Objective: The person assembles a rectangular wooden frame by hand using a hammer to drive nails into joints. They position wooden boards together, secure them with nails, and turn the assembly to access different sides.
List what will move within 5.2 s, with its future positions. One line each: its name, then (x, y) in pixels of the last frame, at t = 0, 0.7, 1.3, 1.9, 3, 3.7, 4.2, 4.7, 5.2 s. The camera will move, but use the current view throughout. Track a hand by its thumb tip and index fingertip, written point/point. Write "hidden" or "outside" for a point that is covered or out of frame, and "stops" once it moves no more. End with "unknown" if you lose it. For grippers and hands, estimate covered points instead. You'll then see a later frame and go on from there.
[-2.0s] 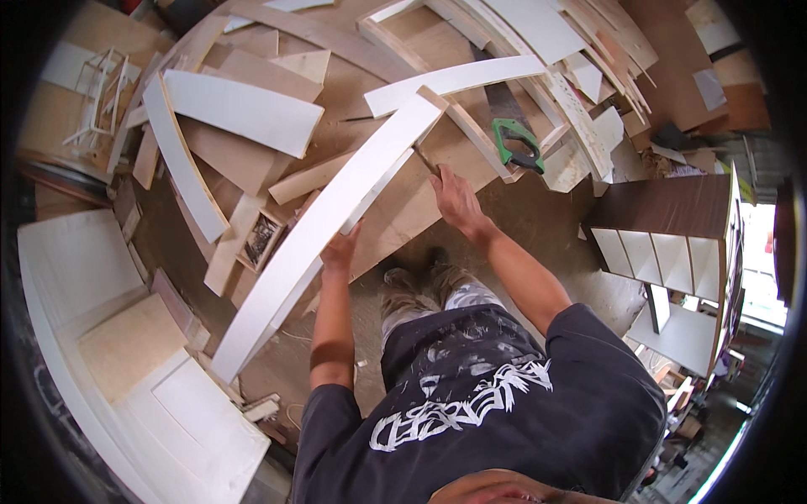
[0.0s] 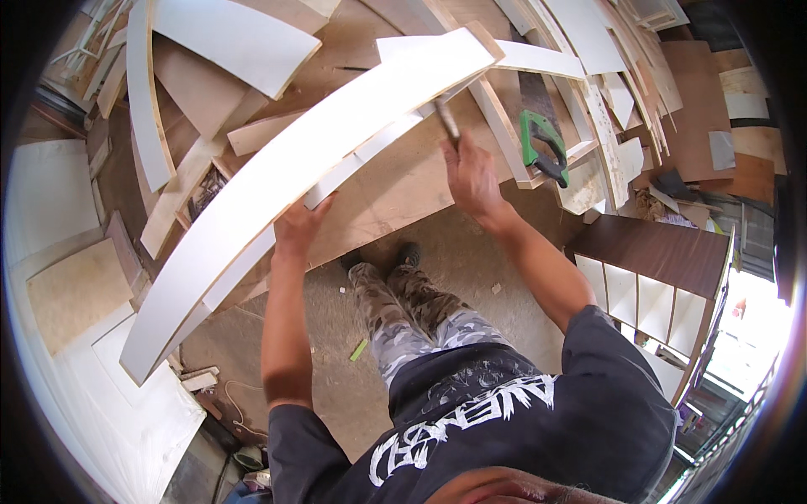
white rectangular wooden frame: (288, 170) (288, 168) (287, 166) (287, 168) (286, 166) (289, 163) (284, 154) (293, 157) (273, 151)
wooden-handled hammer: (449, 126) (448, 126) (460, 120) (441, 132) (448, 121) (434, 129) (427, 129) (483, 207) (484, 224)
left hand: (330, 197)/(309, 167) (330, 200)/(306, 170) (330, 197)/(308, 168) (327, 196)/(306, 169) (328, 193)/(306, 168) (330, 193)/(307, 165) (330, 194)/(308, 165) (411, 141)/(385, 100) (410, 119)/(388, 98)
right hand: (440, 150)/(449, 149) (442, 150)/(455, 144) (446, 142)/(453, 144) (435, 154)/(443, 151) (439, 143)/(451, 141) (441, 155)/(444, 149) (425, 156)/(437, 149) (475, 225)/(477, 236) (480, 241)/(486, 249)

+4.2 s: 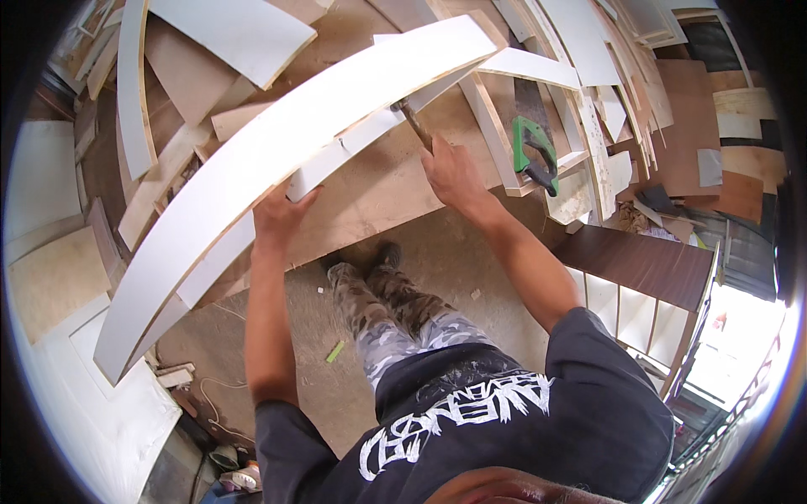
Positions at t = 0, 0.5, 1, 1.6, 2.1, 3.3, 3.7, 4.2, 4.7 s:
white rectangular wooden frame: (270, 149) (279, 152) (258, 145) (252, 137) (264, 144) (269, 162) (264, 161) (264, 169) (265, 172)
wooden-handled hammer: (419, 130) (470, 213) (471, 229) (464, 225) (459, 197) (433, 161) (409, 195) (349, 204) (337, 186)
left hand: (315, 192)/(294, 161) (402, 141)/(377, 98) (401, 119)/(380, 96) (407, 118)/(378, 100) (404, 133)/(376, 99) (306, 212)/(272, 179) (305, 197)/(280, 168) (302, 198)/(276, 170) (313, 195)/(282, 165)
right hand: (414, 158)/(427, 151) (462, 230)/(463, 241) (466, 247)/(472, 256) (461, 241)/(469, 251) (461, 215)/(462, 224) (433, 182)/(441, 189) (413, 217)/(421, 219) (364, 222)/(373, 220) (342, 200)/(352, 194)

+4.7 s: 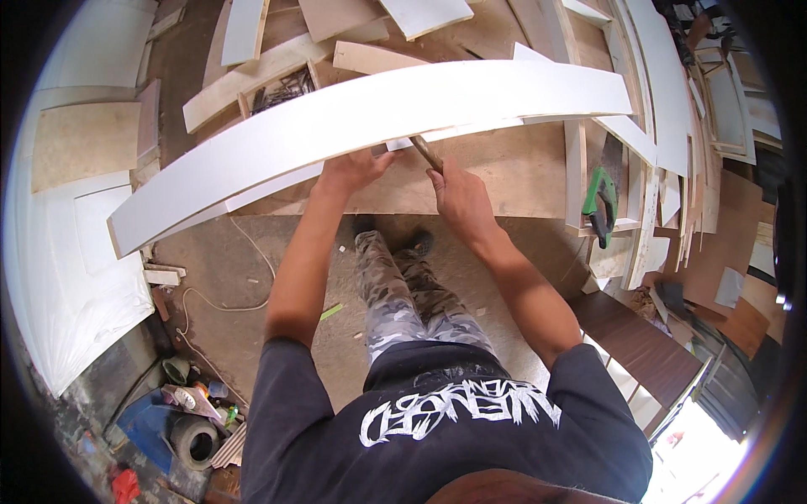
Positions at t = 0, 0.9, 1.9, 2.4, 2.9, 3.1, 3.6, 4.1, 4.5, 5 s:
wooden-handled hammer: (430, 156) (424, 159) (440, 155) (407, 162) (413, 165) (413, 160) (412, 161) (417, 157) (416, 161) (506, 144)
right hand: (431, 171)/(439, 170) (432, 175)/(446, 174) (440, 169)/(451, 170) (430, 171)/(443, 174) (431, 186)/(442, 185) (431, 179)/(444, 181) (427, 179)/(440, 176) (425, 172)/(437, 173) (425, 181)/(438, 182) (489, 161)/(498, 165)

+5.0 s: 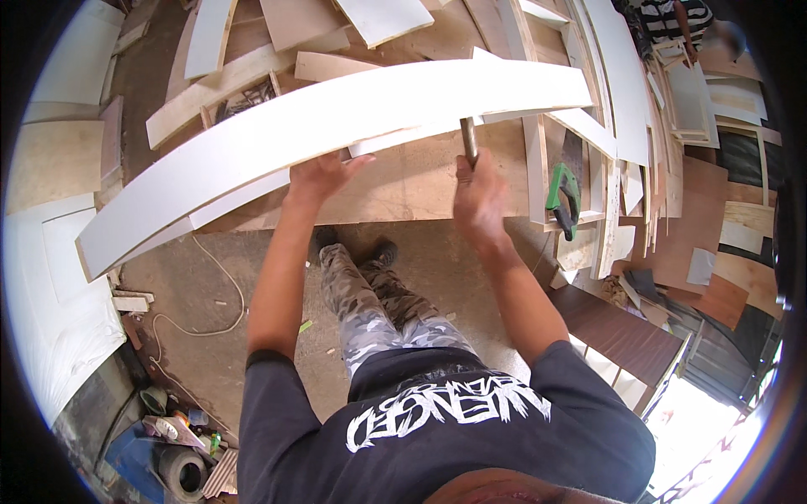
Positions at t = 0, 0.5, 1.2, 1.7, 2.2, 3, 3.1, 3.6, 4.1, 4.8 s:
white rectangular wooden frame: (323, 118) (325, 113) (322, 105) (329, 112) (308, 120) (329, 147) (328, 146) (312, 110) (340, 188) (378, 294)
wooden-handled hammer: (470, 141) (445, 146) (441, 142) (467, 198) (485, 200) (471, 144) stops
left hand: (364, 157)/(347, 122) (364, 154)/(352, 122) (369, 156)/(358, 120) (366, 155)/(363, 115) (343, 232)/(325, 205) (208, 230)/(187, 223) (209, 225)/(192, 215) (152, 247)/(157, 241) (140, 320)/(159, 331) (169, 397)/(195, 390)
right hand: (450, 163)/(459, 167) (443, 161)/(455, 167) (451, 155)/(463, 162) (456, 220)/(463, 217) (473, 213)/(482, 205) (486, 134)/(511, 119) (491, 123)/(508, 114) (540, 108)/(546, 110) (542, 191)/(535, 152) (549, 207)/(520, 171)

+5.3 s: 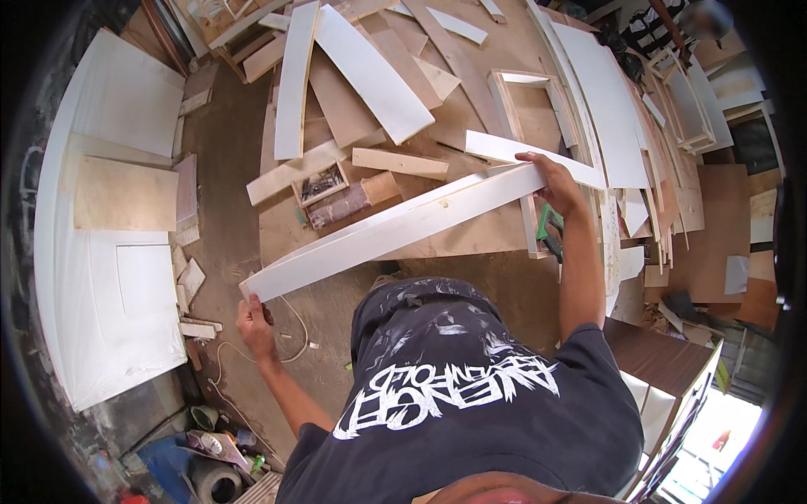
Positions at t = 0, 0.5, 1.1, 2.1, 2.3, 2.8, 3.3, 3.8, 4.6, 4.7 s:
white rectangular wooden frame: (398, 227) (387, 194) (399, 193) (444, 177) stops
wooden-handled hammer: (469, 199) (469, 199) (469, 199) (469, 199) (469, 199) (469, 199) (469, 199) (469, 199) (499, 210) (507, 222)
short bare wooden plank: (400, 163) (400, 163) (404, 156) (522, 263) (517, 267) (513, 254) (475, 245) (484, 248) (488, 245) (489, 241)
left hand: (252, 292)/(263, 306) (244, 256)/(252, 258) (242, 231)/(232, 216) (303, 244)/(275, 228) (320, 254)/(303, 231) (456, 251)/(466, 229) (433, 260)/(440, 236) (434, 260)/(442, 237) (439, 255)/(454, 236) (440, 253)/(457, 235)
right hand: (534, 153)/(518, 156) (544, 149)/(523, 150) (440, 180)/(444, 171) (512, 272)/(503, 274) (504, 279)/(495, 280) (502, 279)/(495, 278) (485, 240)/(496, 231) (474, 197)/(486, 199) (490, 204)/(498, 208) (492, 227)/(497, 223)

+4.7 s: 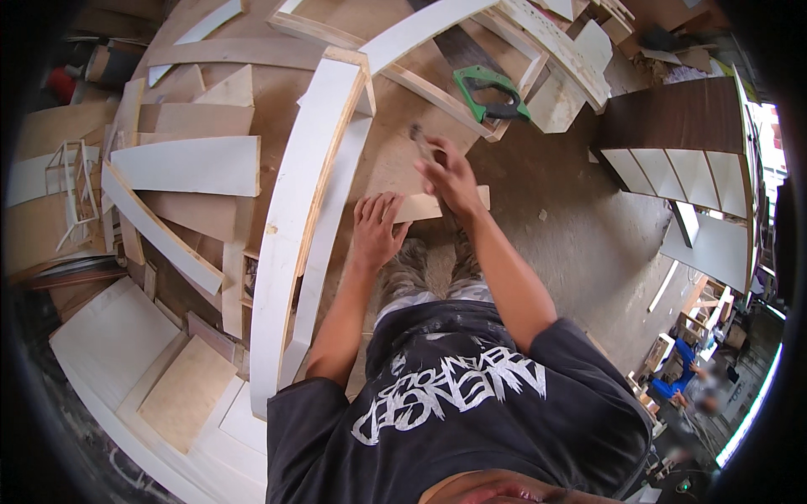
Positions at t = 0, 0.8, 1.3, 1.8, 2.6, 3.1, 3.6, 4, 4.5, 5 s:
wooden-handled hammer: (427, 156) (468, 206) (462, 205) (474, 204) (503, 200) (508, 197) (516, 198) (519, 201) (510, 190) (478, 174)
short bare wooden plank: (424, 205) (445, 189) (443, 188) (447, 189) (444, 188) (444, 189) (447, 188) (448, 188) (442, 201) (433, 227)
left hand: (406, 221)/(402, 193) (425, 205)/(419, 177) (425, 206)/(420, 176) (425, 208)/(420, 178) (423, 206)/(415, 179) (422, 207)/(414, 179) (422, 207)/(415, 179) (421, 208)/(416, 179) (422, 227)/(406, 199) (440, 261)/(417, 242)
right hand: (423, 159)/(426, 146) (461, 218)/(465, 214) (459, 217)/(467, 216) (463, 217)/(471, 217) (491, 214)/(494, 216) (497, 209)/(500, 211) (499, 207)/(501, 211) (497, 208)/(501, 215) (486, 190)/(485, 192) (447, 184)/(460, 185)

